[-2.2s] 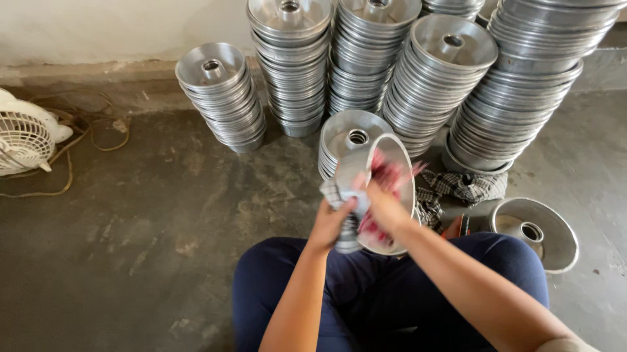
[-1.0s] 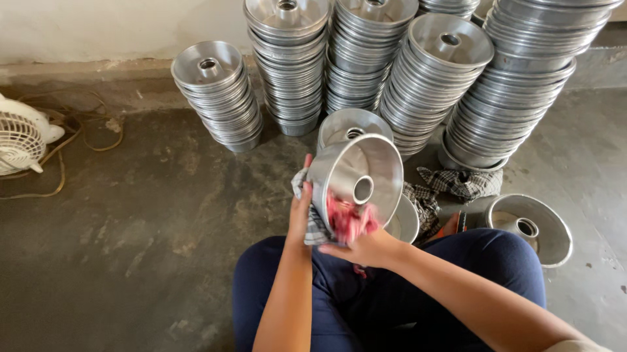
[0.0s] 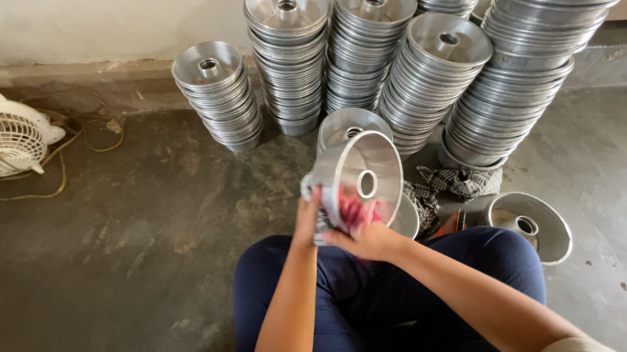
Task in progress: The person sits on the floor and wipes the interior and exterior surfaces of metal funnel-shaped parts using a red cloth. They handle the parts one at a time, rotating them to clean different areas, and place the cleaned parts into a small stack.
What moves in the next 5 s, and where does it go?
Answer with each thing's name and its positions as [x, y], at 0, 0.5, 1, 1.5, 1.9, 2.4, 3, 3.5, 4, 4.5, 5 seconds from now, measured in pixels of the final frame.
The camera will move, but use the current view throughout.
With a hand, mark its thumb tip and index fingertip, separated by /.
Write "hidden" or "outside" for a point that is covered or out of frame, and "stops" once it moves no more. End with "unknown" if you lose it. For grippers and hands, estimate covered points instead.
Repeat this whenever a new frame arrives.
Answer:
red cloth: [357, 212] [356, 211] [362, 204] [362, 202] [378, 180] [367, 177] [390, 156] [430, 179] [535, 192] [608, 248] [605, 244]
gray checkered cloth: [316, 210] [316, 211] [321, 210] [324, 207] [347, 209] [343, 212] [321, 213] [324, 205] [408, 193] [463, 207] [465, 197]
aluminum tube cake pan: [360, 184] [361, 187] [360, 182] [357, 183] [374, 183] [373, 184] [354, 177] [368, 174] [469, 167] [540, 206] [530, 227]
left hand: [319, 188]/[331, 185] [313, 184]/[330, 175] [319, 186]/[331, 181] [327, 187]/[329, 176] [348, 192]/[344, 177] [342, 191]/[343, 182] [305, 175]/[323, 170] [313, 173]/[313, 163] [419, 152]/[413, 152] [493, 181]/[480, 185] [480, 199]/[465, 189]
right hand: [327, 236]/[332, 214] [337, 218]/[339, 217] [331, 211]/[337, 207] [336, 202]/[338, 198] [353, 167]/[355, 182] [345, 205]/[342, 191] [388, 169]/[377, 154] [403, 175]/[403, 167] [506, 181]/[513, 175] [581, 227]/[596, 229] [584, 232]/[590, 230]

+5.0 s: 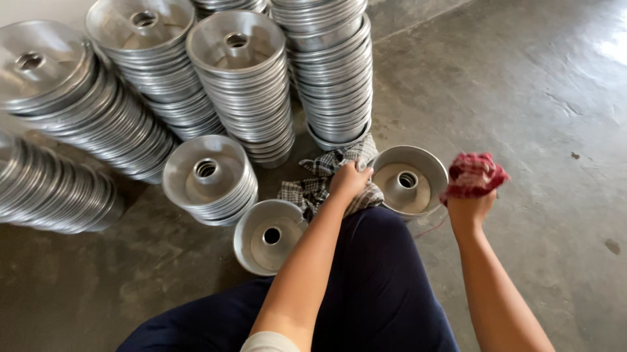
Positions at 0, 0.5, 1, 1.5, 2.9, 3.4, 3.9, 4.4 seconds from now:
red cloth: [474, 176] [331, 141] [253, 161] [253, 168] [293, 188] [295, 190] [290, 209] [262, 175]
gray checkered cloth: [361, 171] [269, 206] [190, 251] [195, 228] [179, 277] [180, 238] [176, 263] [187, 264]
aluminum tube cake pan: [205, 170] [205, 170] [211, 175] [213, 165] [247, 191] [258, 176] [243, 218] [235, 230]
left hand: [372, 169]/[359, 163] [266, 173]/[253, 156] [202, 197]/[181, 192] [196, 187]/[178, 189] [226, 242]/[214, 239] [139, 295]/[159, 243] [172, 245]/[194, 218] [181, 242]/[208, 219]
right hand: [456, 171]/[459, 167] [314, 144]/[322, 133] [247, 164]/[255, 149] [251, 164]/[270, 158] [294, 180]/[295, 158] [301, 176]/[306, 166] [293, 198]/[289, 179] [267, 197]/[261, 172]

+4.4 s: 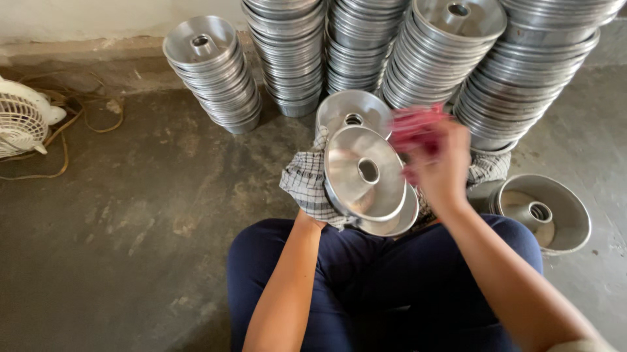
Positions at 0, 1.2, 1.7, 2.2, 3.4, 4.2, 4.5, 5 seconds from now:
red cloth: [418, 135] [357, 195] [353, 201] [359, 202] [350, 201] [397, 171] [418, 137] [364, 167]
gray checkered cloth: [308, 184] [298, 182] [298, 180] [300, 177] [313, 180] [294, 176] [298, 192] [306, 189]
aluminum tube cake pan: [364, 173] [354, 173] [355, 175] [355, 174] [351, 169] [357, 178] [356, 173] [343, 158]
left hand: [314, 163]/[338, 155] [308, 158]/[322, 144] [309, 160]/[322, 146] [313, 157]/[325, 144] [329, 159]/[336, 146] [297, 154]/[314, 145] [303, 152]/[316, 142] [329, 166]/[332, 153]
right hand: [411, 156]/[420, 132] [330, 228]/[330, 204] [336, 218]/[336, 197] [326, 220]/[332, 211] [349, 186]/[352, 195] [397, 153]/[386, 153] [415, 147]/[416, 142] [333, 195]/[326, 178]

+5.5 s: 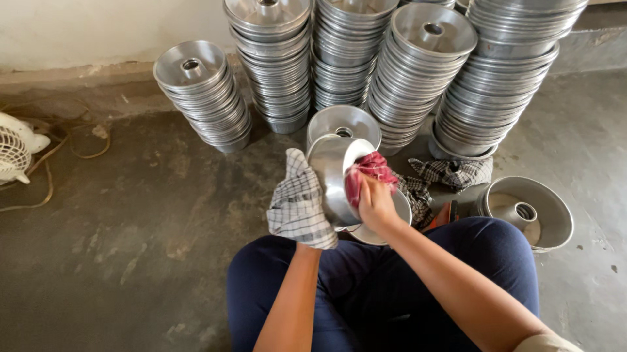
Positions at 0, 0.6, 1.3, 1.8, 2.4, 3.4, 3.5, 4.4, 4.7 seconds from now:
red cloth: [370, 176] [368, 160] [374, 176] [396, 187] [393, 216] [406, 217] [419, 215] [517, 251] [545, 258]
gray checkered cloth: [299, 205] [322, 209] [290, 212] [368, 237] [282, 209] [327, 202] [338, 201] [438, 185] [442, 186]
aluminum tube cake pan: [341, 181] [351, 189] [326, 169] [344, 175] [361, 174] [376, 172] [392, 167] [514, 205] [521, 212]
left hand: [313, 180]/[315, 167] [354, 187]/[343, 166] [318, 180]/[320, 176] [368, 230]/[356, 218] [273, 194]/[277, 186] [329, 180]/[337, 176] [344, 171]/[354, 166] [451, 189]/[440, 191] [452, 181]/[440, 185]
right hand: [358, 180]/[349, 181] [351, 180]/[346, 165] [361, 197]/[356, 172] [385, 148]/[374, 151] [401, 184]/[399, 168] [414, 181]/[415, 166] [433, 171]/[431, 160] [558, 224]/[561, 222] [586, 224]/[601, 233]

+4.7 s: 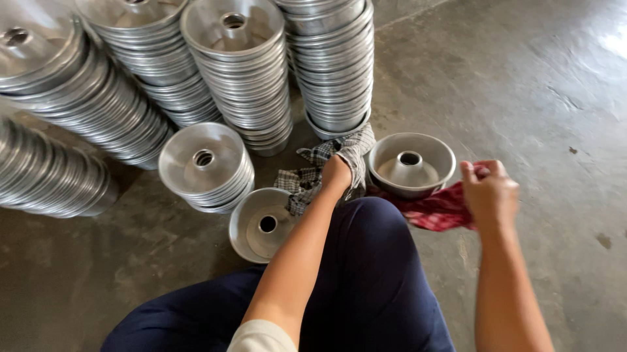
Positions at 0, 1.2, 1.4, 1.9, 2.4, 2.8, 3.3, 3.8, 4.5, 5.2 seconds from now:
red cloth: [443, 207] [279, 177] [278, 175] [265, 185] [274, 195] [285, 192] [281, 229] [237, 185] [246, 240] [186, 254]
gray checkered cloth: [345, 164] [203, 225] [202, 226] [201, 258] [204, 261] [187, 245] [172, 240] [175, 246] [155, 244] [141, 244]
aluminum tube cake pan: [202, 158] [213, 161] [211, 158] [206, 168] [224, 185] [236, 168] [210, 202] [201, 199] [209, 231] [192, 225]
left hand: [350, 157]/[343, 163] [184, 184]/[175, 190] [183, 184]/[173, 184] [191, 213]/[185, 212] [204, 227]/[201, 228] [154, 233]/[149, 223] [138, 232]/[177, 206] [159, 234]/[179, 215] [199, 258]/[162, 218] [166, 243]/[145, 218]
right hand: [464, 163]/[480, 165] [250, 155]/[261, 150] [248, 153]/[258, 144] [248, 161]/[230, 133] [267, 180]/[265, 169] [273, 169]/[275, 153] [254, 202]/[256, 188] [202, 138]/[208, 125] [199, 218]/[188, 212] [184, 263]/[180, 246]

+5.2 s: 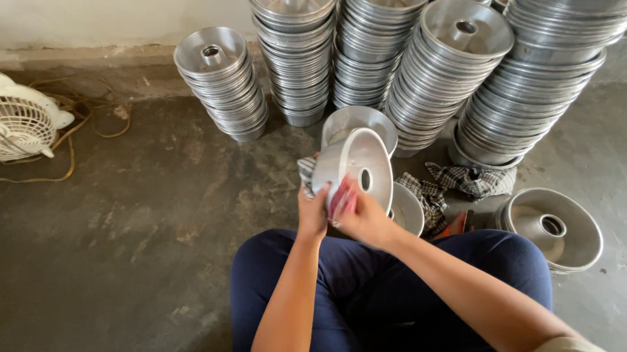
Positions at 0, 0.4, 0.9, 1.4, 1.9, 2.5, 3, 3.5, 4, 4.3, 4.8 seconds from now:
red cloth: [343, 198] [376, 158] [382, 153] [382, 159] [383, 159] [375, 174] [366, 181] [366, 186] [365, 191] [383, 178] [367, 204]
gray checkered cloth: [309, 174] [328, 181] [332, 179] [332, 184] [332, 187] [332, 186] [328, 185] [328, 186] [327, 185] [330, 187] [311, 183]
left hand: [331, 183]/[318, 156] [359, 199]/[337, 162] [353, 195]/[346, 175] [350, 198]/[342, 180] [351, 198]/[344, 181] [351, 195]/[344, 178] [348, 193]/[341, 175] [349, 196]/[331, 163] [349, 194]/[330, 158] [348, 193]/[347, 179] [318, 179]/[326, 170]
right hand: [342, 204]/[337, 191] [369, 172]/[365, 167] [373, 165]/[366, 164] [375, 175]/[365, 178] [375, 171]/[369, 169] [372, 184]/[362, 183] [360, 190]/[355, 187] [358, 200]/[354, 189] [361, 197]/[357, 197] [369, 185]/[366, 189] [373, 223]/[357, 212]

